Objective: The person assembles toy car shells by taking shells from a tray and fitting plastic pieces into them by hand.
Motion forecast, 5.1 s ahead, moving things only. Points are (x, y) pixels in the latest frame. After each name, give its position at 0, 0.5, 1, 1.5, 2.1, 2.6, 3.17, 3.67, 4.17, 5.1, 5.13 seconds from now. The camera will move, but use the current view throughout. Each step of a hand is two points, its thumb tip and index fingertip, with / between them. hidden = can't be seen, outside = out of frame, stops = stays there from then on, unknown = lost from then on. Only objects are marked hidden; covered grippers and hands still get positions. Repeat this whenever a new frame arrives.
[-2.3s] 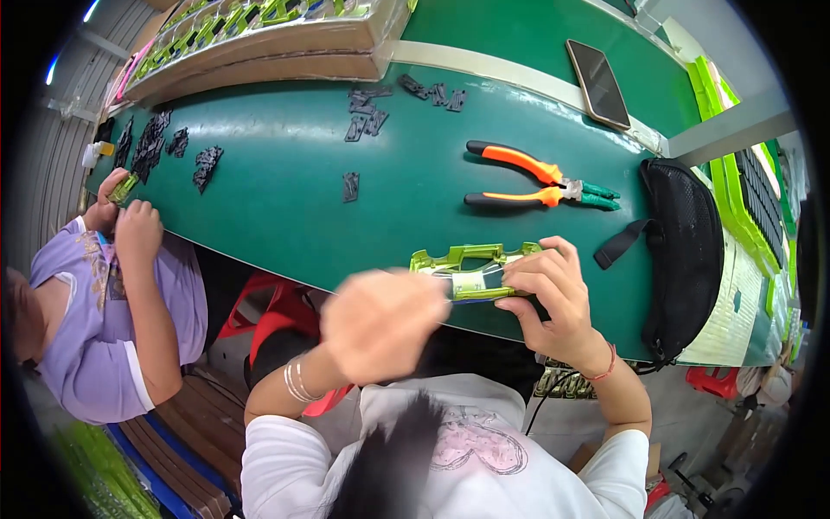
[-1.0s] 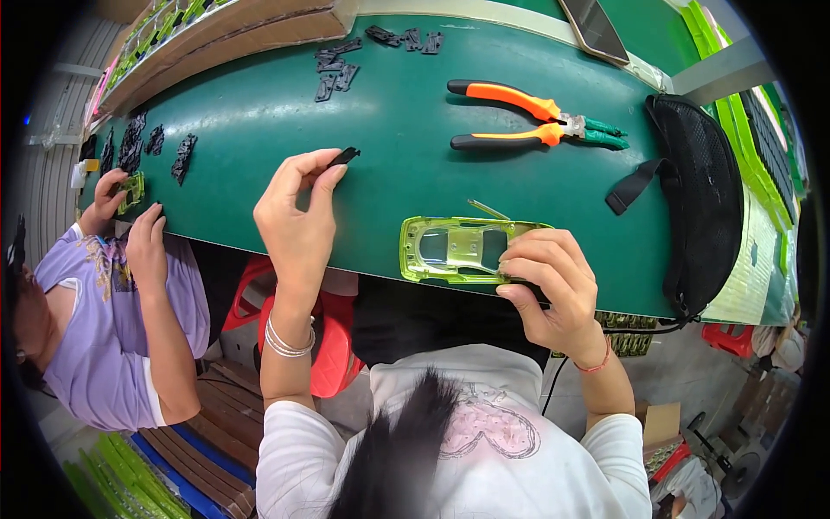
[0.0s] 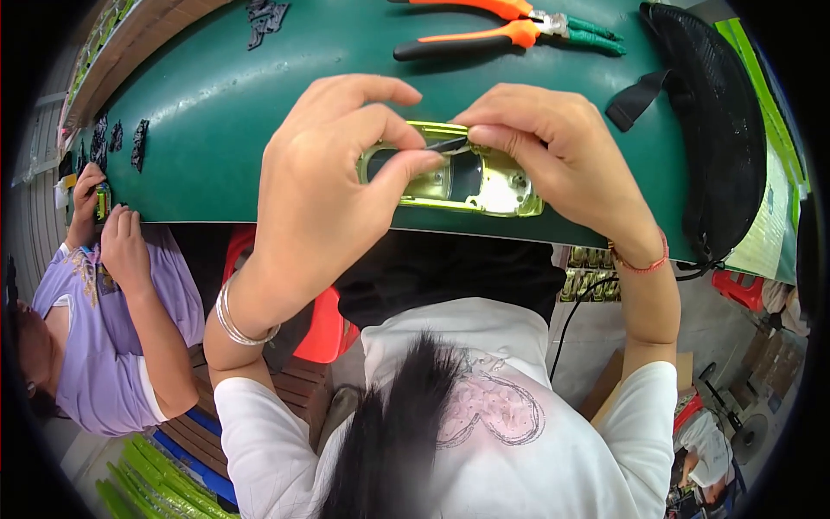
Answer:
green toy car shell: (450, 169) (465, 172) (470, 176) (469, 178) (475, 175) (486, 189) (453, 210) (449, 210) (434, 196) (573, 242) (566, 247)
small black plastic piece: (445, 145) (456, 150) (452, 155) (456, 154) (462, 150) hidden hidden hidden hidden (468, 150) (466, 153)
left hand: (414, 159)/(401, 146) (431, 161)/(421, 153) (429, 162)/(421, 160) (429, 155)/(424, 159) (431, 151)/(423, 148) (436, 148)/(442, 140) (413, 179)/(416, 172) (405, 175)/(421, 158) (400, 164)/(384, 166) (437, 167)/(431, 143) (438, 170)/(432, 148)
right hand: (474, 135)/(471, 125) (479, 131)/(477, 128) (485, 128)/(475, 131) (487, 133)/(482, 132) (487, 144)/(476, 129) (492, 153)/(477, 146) (470, 172)/(478, 170) (472, 179)/(477, 175) (459, 166)/(473, 160) (469, 186)/(456, 189) (466, 192)/(453, 189)

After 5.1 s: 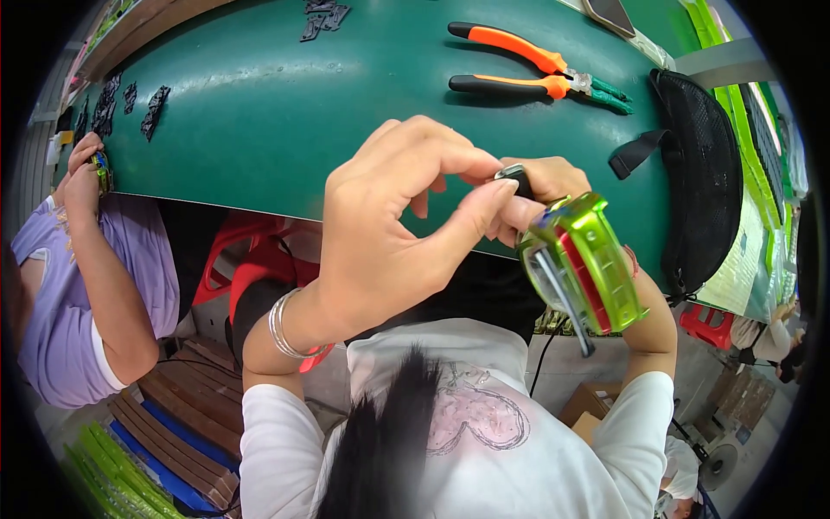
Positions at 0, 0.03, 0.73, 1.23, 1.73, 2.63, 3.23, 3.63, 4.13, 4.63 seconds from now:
green toy car shell: (580, 266) (575, 269) (551, 325) (625, 162) (569, 225) (583, 181) (574, 182) (510, 260) (469, 199) (467, 194)
small black plastic piece: (515, 182) (514, 184) (510, 219) (544, 173) (533, 185) (514, 204) (508, 201) (504, 177) (501, 155) (497, 154)
left hand: (478, 191)/(480, 170) (478, 193)/(479, 174) (489, 218)/(487, 210) (485, 151)/(498, 153) (502, 197)/(496, 174) (465, 171)/(450, 186) (502, 180)/(481, 213) (469, 239)/(458, 209) (308, 43)/(299, 33) (304, 42)/(301, 29)
right hand: (501, 212)/(483, 213) (499, 216)/(482, 212) (487, 262)/(456, 235) (565, 153)/(546, 245) (501, 219)/(487, 239) (533, 188)/(522, 273) (507, 188)/(512, 261) (492, 236)/(491, 261) (492, 170)/(484, 130) (487, 178)/(483, 140)

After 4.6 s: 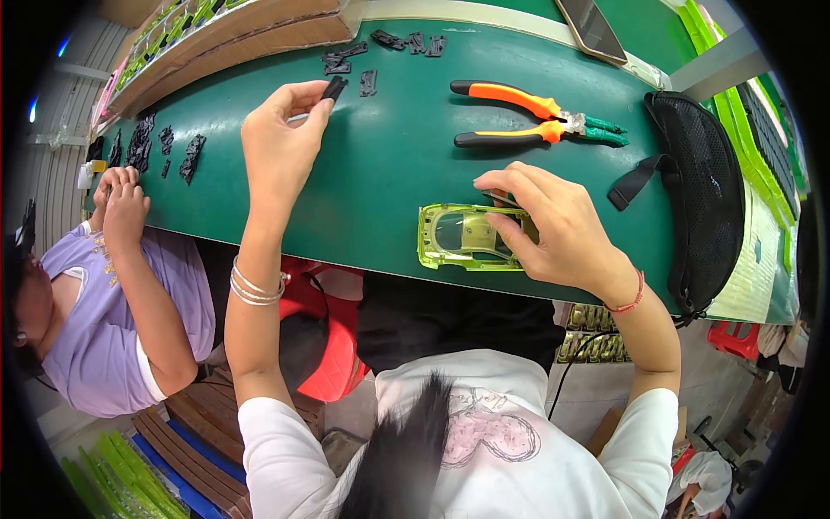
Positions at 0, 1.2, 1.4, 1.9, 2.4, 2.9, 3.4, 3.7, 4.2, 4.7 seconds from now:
green toy car shell: (477, 237) (482, 239) (481, 237) (486, 234) (485, 237) (483, 239) (482, 236) (490, 233) (477, 261) (475, 265)
small black plastic piece: (502, 200) (507, 201) (505, 201) (511, 200) (512, 201) (510, 204) (509, 202) (502, 211) (490, 226) hidden
pile of black plastic pieces: (192, 158) (192, 158) (187, 153) (244, 147) (274, 151) (261, 155) stops
small black plastic piece: hidden hidden hidden hidden (262, 165) (293, 158) (349, 185) (411, 212) (475, 266) (485, 280)
left hand: (327, 101)/(323, 88) (333, 101)/(321, 83) (231, 132)/(211, 123) (272, 161)/(265, 143) (279, 155)/(267, 147) (285, 168)/(296, 135) (348, 186)/(351, 152) (397, 218)/(397, 202) (438, 278)/(452, 266) (446, 290)/(469, 277)
right hand: (495, 221)/(488, 188) (509, 218)/(491, 190) (509, 218)/(491, 191) (512, 216)/(494, 191) (512, 218)/(495, 193) (510, 217)/(494, 194) (509, 217)/(495, 193) (514, 260)/(525, 215) (520, 287)/(528, 272) (524, 278)/(531, 277)

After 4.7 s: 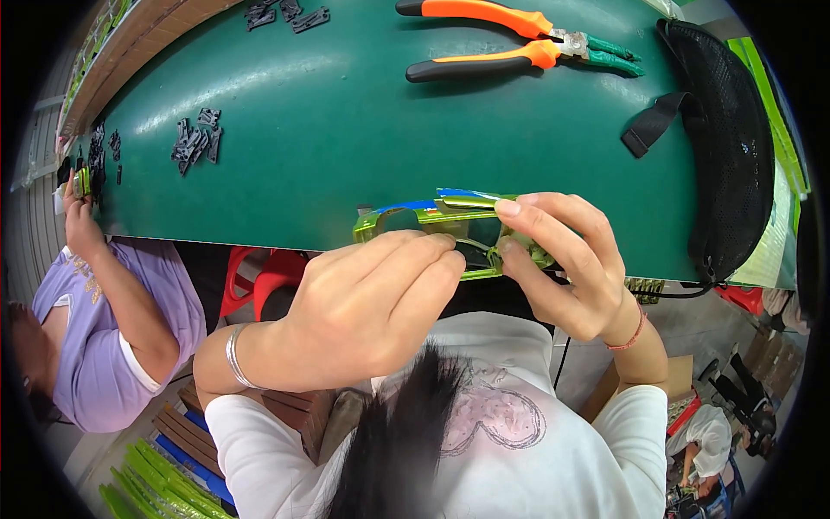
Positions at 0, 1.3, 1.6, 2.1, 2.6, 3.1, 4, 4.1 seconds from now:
green toy car shell: (454, 234) (456, 243) (449, 244) (453, 235) (447, 222) (449, 221) (506, 234) (510, 236)
left hand: (418, 271)/(445, 254) (436, 305)/(457, 274) (423, 304)/(435, 271) (427, 282)/(432, 256) (431, 278)/(433, 259) (428, 281)/(434, 259) (476, 266)/(499, 214) (484, 266)/(509, 215)
right hand: (519, 244)/(528, 245) (512, 275)/(504, 267) (507, 274)/(497, 266) (489, 283)/(486, 267) (472, 279)/(471, 262) (477, 276)/(463, 251) (506, 258)/(492, 232) (508, 257)/(496, 227)

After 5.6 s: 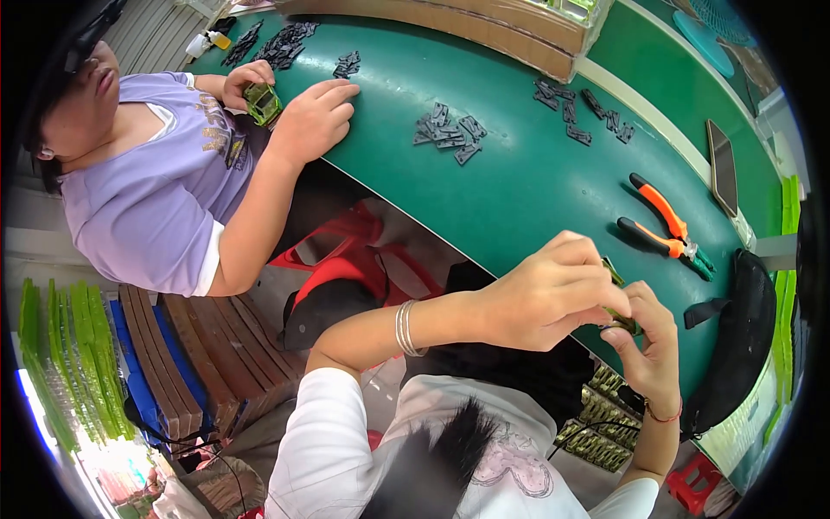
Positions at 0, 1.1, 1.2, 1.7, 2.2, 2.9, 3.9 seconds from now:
green toy car shell: (615, 296) (593, 294) (592, 297) (594, 297) (584, 324) (593, 318) outside
small black plastic piece: hidden (620, 263) (620, 267) (619, 266) (607, 299) hidden hidden
small black plastic piece: hidden (592, 315) (591, 317) (593, 316) (581, 342) hidden hidden
left hand: (602, 324)/(624, 315) (575, 323)/(588, 308) (570, 322)/(584, 312) (573, 324)/(589, 312) (558, 350)/(571, 336) (571, 329)/(591, 314) outside
right hand: (599, 337)/(608, 320) (595, 334)/(607, 321) (594, 335)/(606, 324) (591, 337)/(604, 322) (588, 366)/(597, 351) (596, 349)/(624, 304) (623, 298)/(646, 263)

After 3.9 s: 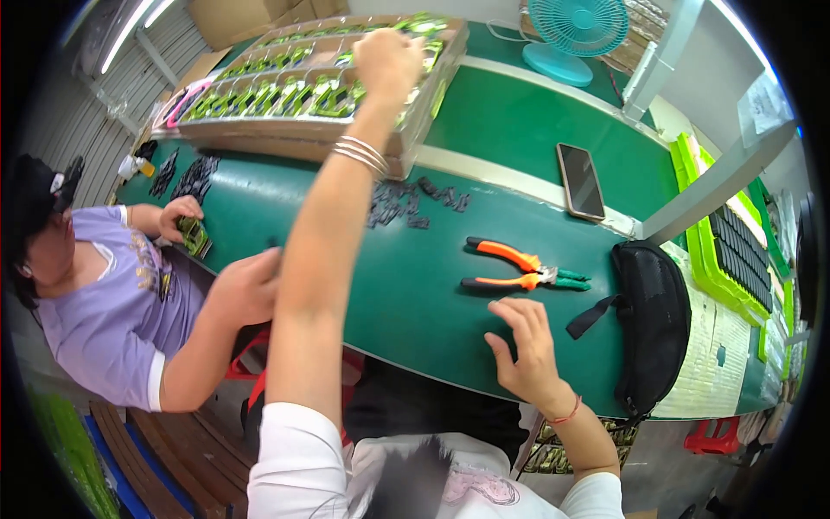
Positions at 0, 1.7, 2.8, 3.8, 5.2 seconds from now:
green toy car shell: hidden (461, 299) (455, 366) (456, 370) (460, 362)
small black plastic piece: hidden hidden (441, 376) (463, 384) (458, 378)
left hand: (426, 45)/(409, 53) (443, 323)/(438, 323) (415, 376)/(423, 370) (428, 402)/(454, 382) (437, 384)/(441, 370)
right hand: (493, 338)/(494, 306) (480, 346)/(527, 282) (481, 393)/(478, 381) (478, 408)/(481, 387) (468, 394)/(471, 379)

